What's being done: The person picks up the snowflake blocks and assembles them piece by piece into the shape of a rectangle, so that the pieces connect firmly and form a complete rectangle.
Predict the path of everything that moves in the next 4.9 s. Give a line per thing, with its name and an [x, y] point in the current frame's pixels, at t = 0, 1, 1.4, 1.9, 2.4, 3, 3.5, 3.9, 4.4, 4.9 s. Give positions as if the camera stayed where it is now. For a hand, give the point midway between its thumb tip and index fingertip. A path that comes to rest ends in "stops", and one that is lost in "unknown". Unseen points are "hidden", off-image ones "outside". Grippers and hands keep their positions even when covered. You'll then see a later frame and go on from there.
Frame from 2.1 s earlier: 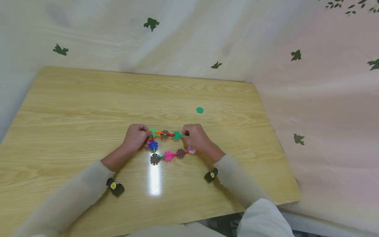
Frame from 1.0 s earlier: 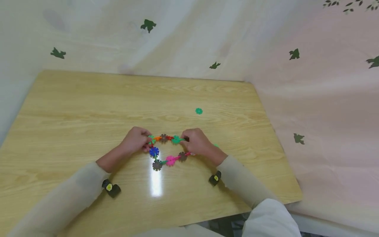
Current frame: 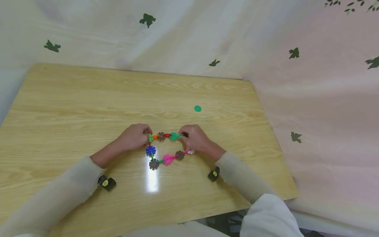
light green snowflake block: [180, 136] [178, 132] [176, 131] stops
left hand: [152, 135] [166, 139] [163, 137] [164, 135] [165, 138] [165, 137] [141, 128] [141, 137] [141, 137] [150, 132]
right hand: [179, 138] [176, 135] [175, 133] [173, 134] [171, 135] [173, 132] [181, 131] [175, 132] [184, 131] [194, 146]

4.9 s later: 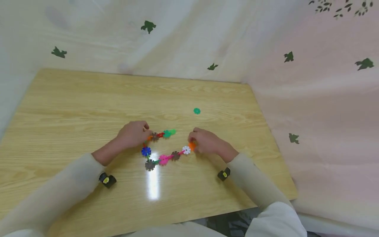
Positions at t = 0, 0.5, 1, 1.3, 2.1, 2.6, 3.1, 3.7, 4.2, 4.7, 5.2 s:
orange snowflake block: [192, 145] [182, 134] [178, 131] [177, 131] [175, 131] stops
left hand: [150, 133] [162, 136] [163, 136] [162, 136] [141, 138] [143, 135] [160, 137] [159, 138] [143, 127] [135, 138] [135, 138]
right hand: [193, 147] [184, 132] [179, 128] [177, 129] [175, 128] [175, 128] [174, 128] [173, 129] [173, 130] [173, 131] [179, 125]

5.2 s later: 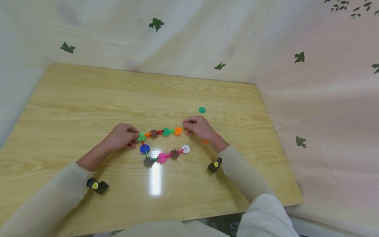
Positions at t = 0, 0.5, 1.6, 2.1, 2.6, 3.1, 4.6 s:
multicolored snowflake block assembly: [162, 145] [162, 145] [163, 146] [163, 146] [163, 147] [165, 149] [178, 161]
light green snowflake block: [172, 131] [172, 131] [173, 132] [173, 132] [173, 132] [173, 133] [169, 143]
orange snowflake block: [178, 131] [178, 131] [178, 131] [179, 132] [179, 132] [178, 131] [169, 136]
orange snowflake block: [205, 141] [205, 139] [196, 137] [186, 129] [187, 131] [191, 131] [176, 138]
left hand: [140, 136] [143, 128] [163, 131] [173, 134] [155, 127] [144, 140] [167, 136]
right hand: [184, 125] [202, 140] [194, 139] [186, 132] [187, 133] [191, 135] [179, 137]

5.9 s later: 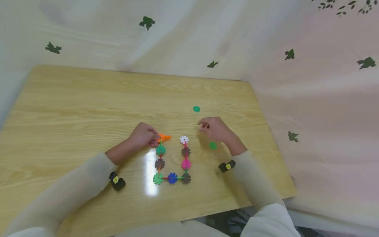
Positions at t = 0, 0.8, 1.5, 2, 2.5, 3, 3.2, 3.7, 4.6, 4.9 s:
light green snowflake block: [213, 145] [185, 134] [174, 138] stops
teal green snowflake block: [197, 109] [197, 109] [197, 109] [197, 109] [190, 114] [185, 119] [179, 134] [179, 136] stops
right hand: [197, 130] [187, 133] [175, 136] [173, 135] unknown

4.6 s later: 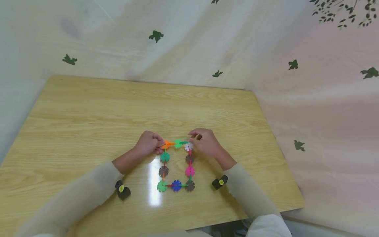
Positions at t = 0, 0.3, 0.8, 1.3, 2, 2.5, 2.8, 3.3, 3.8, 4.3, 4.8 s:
multicolored snowflake block assembly: [176, 167] [177, 167] [178, 166] [178, 166] [178, 166] [177, 164] [174, 160] [160, 147] stops
light green snowflake block: [165, 151] [165, 152] [166, 151] [166, 152] [166, 152] [166, 150] [158, 146] [141, 143] [138, 150] stops
orange snowflake block: [166, 145] [167, 145] [167, 145] [167, 146] [167, 146] [166, 144] [158, 140] [137, 141] [133, 147] stops
orange snowflake block: [172, 144] [172, 145] [172, 145] [172, 145] [173, 146] [172, 144] [163, 139] [142, 136] [136, 142] stops
light green snowflake block: [178, 144] [178, 145] [178, 146] [178, 146] [178, 147] [178, 145] [170, 139] [148, 131] [142, 137] stops
teal green snowflake block: [184, 143] [184, 144] [185, 146] [184, 146] [184, 147] [183, 144] [175, 138] [152, 128] [145, 133] stops
left hand: [164, 143] [164, 144] [164, 145] [164, 144] [165, 145] [164, 144] [156, 139] [137, 138] [131, 145] stops
right hand: [188, 139] [189, 146] [193, 144] [192, 145] [192, 145] [189, 142] [193, 143] [182, 154] [160, 165] [161, 162] [162, 161]

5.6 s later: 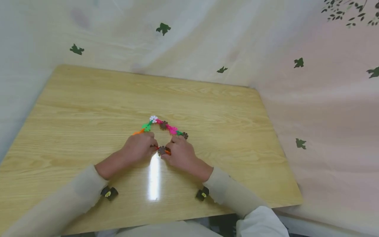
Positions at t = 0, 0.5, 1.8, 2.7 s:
left hand: [157, 149] [160, 149] [143, 138] [142, 140]

